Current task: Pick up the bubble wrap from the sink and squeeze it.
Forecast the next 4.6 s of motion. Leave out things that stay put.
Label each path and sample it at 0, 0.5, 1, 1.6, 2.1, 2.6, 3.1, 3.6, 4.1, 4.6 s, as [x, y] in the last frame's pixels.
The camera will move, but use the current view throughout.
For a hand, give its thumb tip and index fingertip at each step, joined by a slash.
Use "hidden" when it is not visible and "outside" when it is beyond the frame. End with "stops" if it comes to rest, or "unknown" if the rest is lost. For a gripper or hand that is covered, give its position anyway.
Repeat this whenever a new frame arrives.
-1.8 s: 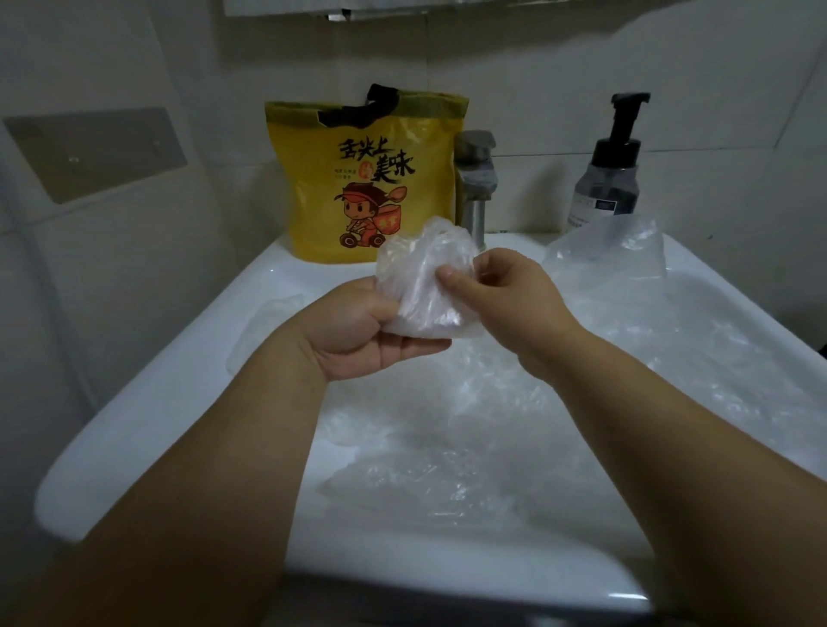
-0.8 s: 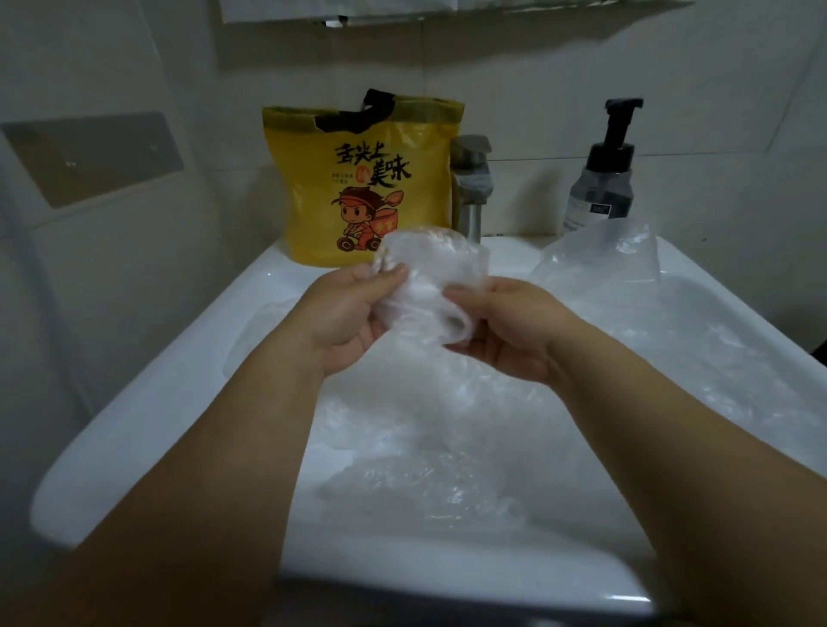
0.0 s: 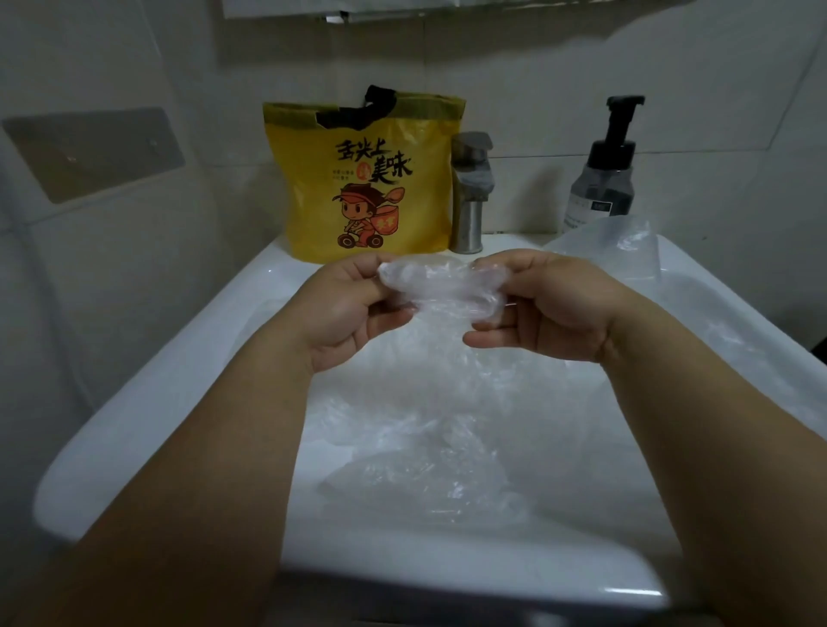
clear plastic bubble wrap: [442, 287] [438, 288] [439, 280] [443, 287] [441, 288] [404, 253] [408, 279] [440, 283] stops
left hand: [407, 281]/[424, 265] [405, 277]/[420, 271] [424, 290]/[428, 253] [425, 296]/[427, 263] [423, 281]/[423, 274] [468, 248]/[476, 275] [384, 233]/[401, 256] [412, 280]/[418, 275] [403, 277]/[421, 265] [419, 277]/[412, 274]
right hand: [479, 290]/[460, 272] [457, 276]/[449, 291] [460, 297]/[453, 273] [458, 292]/[457, 257] [461, 275]/[465, 292] [436, 276]/[422, 292] [430, 293]/[422, 302] [465, 284]/[459, 288] [479, 280]/[473, 272] [468, 283]/[470, 268]

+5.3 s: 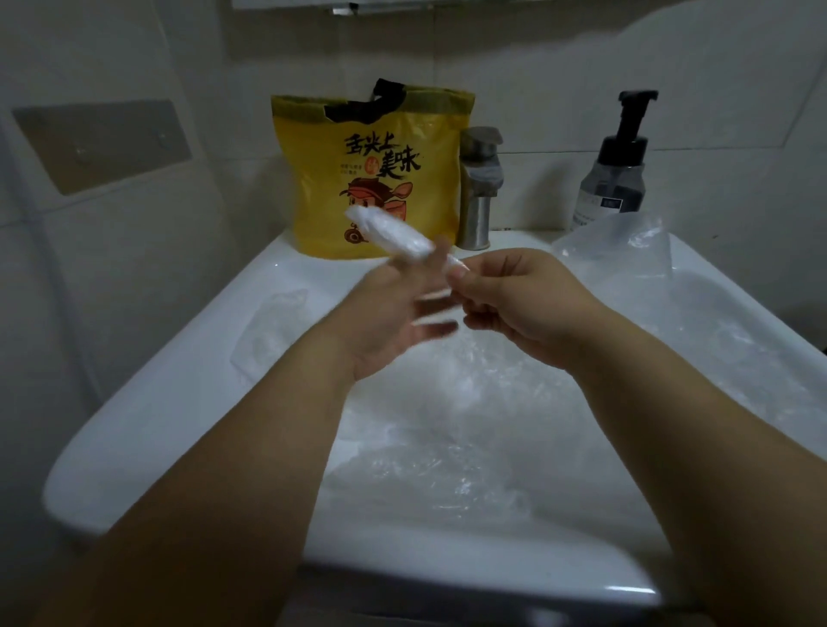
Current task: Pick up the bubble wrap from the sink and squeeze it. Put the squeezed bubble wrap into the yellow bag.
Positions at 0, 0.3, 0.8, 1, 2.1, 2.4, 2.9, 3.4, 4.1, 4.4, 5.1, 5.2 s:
clear plastic bubble wrap: [407, 243] [397, 252] [427, 261] [418, 222] hidden hidden hidden hidden hidden hidden hidden hidden
clear plastic bubble wrap: [277, 336] [277, 336] [277, 336] [277, 336] [277, 336] [277, 336] [306, 364] [374, 266] [444, 286] [439, 293] [430, 288] [439, 295]
left hand: [448, 235]/[466, 257] [445, 248]/[483, 265] [415, 219]/[412, 243] [389, 182]/[395, 195] [278, 70]/[291, 73] [300, 91]/[307, 81] [344, 302]/[341, 293] [375, 213]/[389, 195] [418, 218]/[413, 209] [430, 266]/[434, 251] [393, 229]/[375, 192] [434, 234]/[402, 212]
right hand: [443, 271]/[433, 285] [434, 286]/[423, 300] [454, 285]/[449, 296] [453, 237]/[450, 252] [401, 42]/[382, 37] [392, 65]/[394, 68] [416, 206]/[405, 199] [398, 273]/[428, 241] [463, 254]/[457, 255] [483, 245]/[467, 242] [482, 256]/[461, 226] [477, 259]/[457, 240]

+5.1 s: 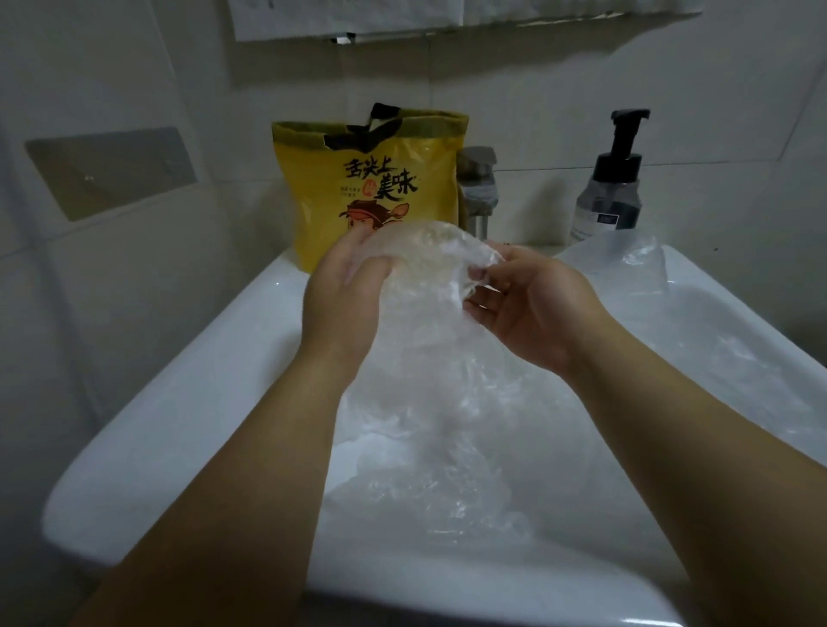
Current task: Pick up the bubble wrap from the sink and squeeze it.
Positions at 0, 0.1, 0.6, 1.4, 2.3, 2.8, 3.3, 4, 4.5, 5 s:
clear plastic bubble wrap: [421, 310] [429, 318] [422, 331] [431, 299] [452, 285] [470, 291] [446, 285] [464, 304] [448, 295] [452, 275]
left hand: [388, 250]/[371, 213] [427, 255]/[398, 232] [426, 279]/[422, 257] [370, 245]/[368, 249] [400, 254]/[405, 269] [409, 281]/[417, 291] [360, 234]/[383, 245] [386, 268]/[393, 252] [377, 266]/[371, 266] [371, 266]/[364, 258]
right hand: [477, 275]/[455, 246] [471, 278]/[451, 260] [455, 240]/[447, 274] [478, 245]/[457, 250] [503, 245]/[494, 260] [532, 231]/[528, 255] [503, 251]/[506, 264] [527, 262]/[518, 247] [512, 261]/[507, 268] [523, 224]/[518, 235]

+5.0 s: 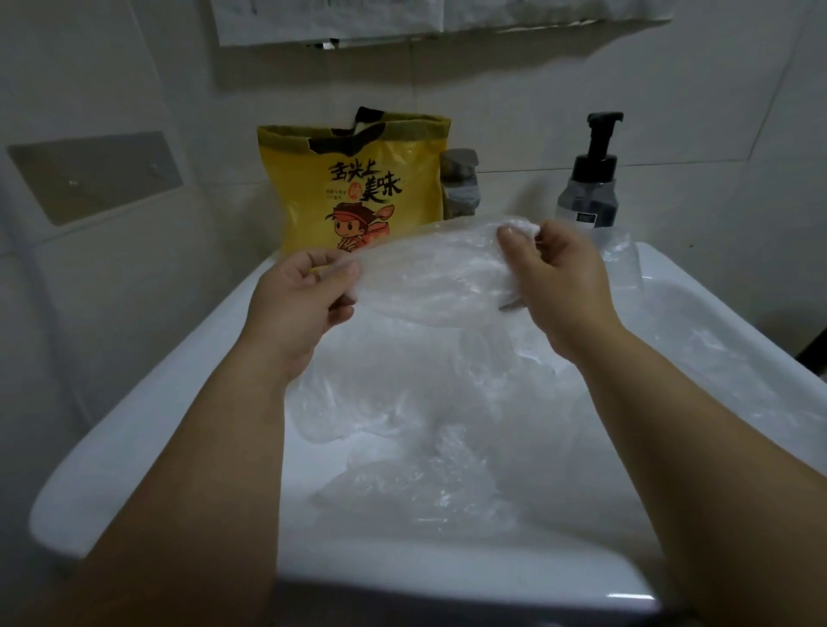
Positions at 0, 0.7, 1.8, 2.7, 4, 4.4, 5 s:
clear plastic bubble wrap: [433, 271] [440, 280] [467, 278] [393, 315] [433, 340] [418, 291] [442, 295]
left hand: [357, 266]/[350, 258] [427, 315]/[424, 305] [457, 364]/[458, 361] [393, 299]/[411, 303] [437, 285]/[453, 304] [394, 273]/[402, 270] [404, 299]/[412, 285]
right hand: [503, 222]/[498, 234] [463, 217]/[441, 242] [489, 209]/[450, 235] [445, 331]/[398, 239] [411, 324]/[433, 278] [420, 296]/[409, 292] [462, 302]/[447, 283]

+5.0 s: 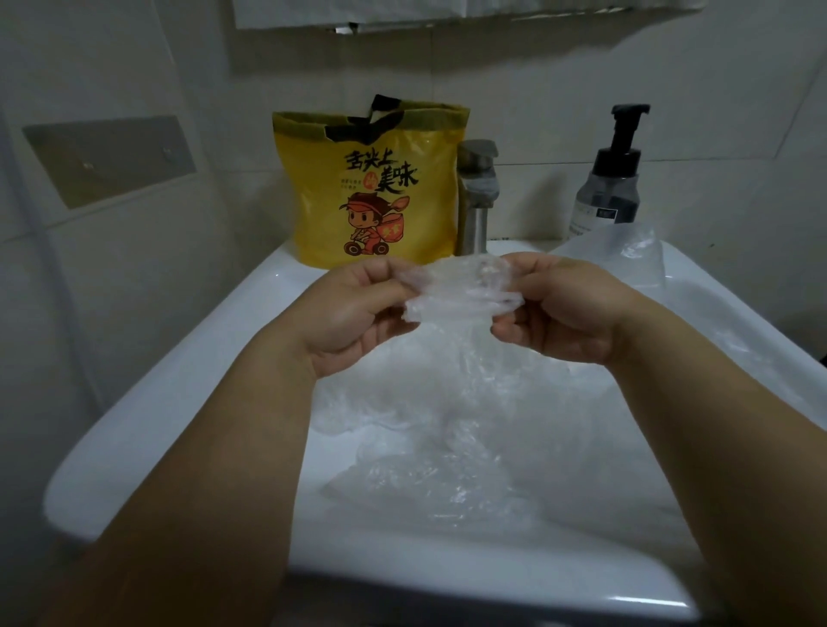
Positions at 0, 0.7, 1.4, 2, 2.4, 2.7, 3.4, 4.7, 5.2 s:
clear plastic bubble wrap: [460, 288] [456, 299] [451, 273] [444, 285] [440, 281] [408, 245] [428, 274] [444, 293] [386, 268]
left hand: [421, 291]/[430, 277] [410, 287]/[436, 288] [440, 281]/[437, 251] [422, 275]/[421, 291] [419, 267]/[413, 262] [469, 245]/[468, 263] [407, 238]/[408, 263] [426, 288]/[428, 278] [461, 257]/[483, 284]
right hand: [479, 296]/[466, 276] [475, 249]/[456, 280] [463, 289]/[465, 240] [463, 270]/[465, 278] [465, 288]/[461, 305] [442, 275]/[431, 300] [454, 282]/[446, 296] [471, 299]/[463, 283] [428, 301]/[412, 300]

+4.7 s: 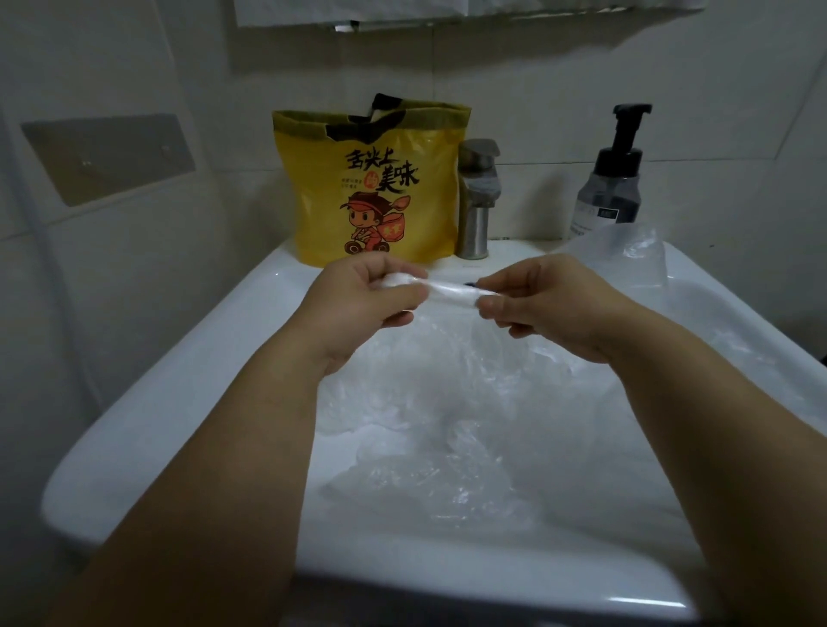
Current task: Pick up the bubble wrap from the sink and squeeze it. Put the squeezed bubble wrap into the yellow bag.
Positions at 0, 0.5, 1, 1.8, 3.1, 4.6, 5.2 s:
clear plastic bubble wrap: [446, 292] [388, 267] [415, 284] [357, 105] hidden hidden hidden
clear plastic bubble wrap: [371, 388] [371, 388] [371, 388] [371, 388] [330, 364] [444, 283] [445, 292]
left hand: [428, 287]/[430, 277] [464, 256]/[485, 284] [401, 229]/[393, 263] [307, 88]/[316, 90] [359, 309]/[371, 315] [400, 257]/[381, 230] [425, 265]/[434, 269]
right hand: [473, 299]/[465, 283] [430, 300]/[414, 300] [445, 294]/[447, 316] [395, 97]/[390, 105] [429, 261]/[418, 259] [471, 247]/[472, 258] [442, 286]/[437, 274]

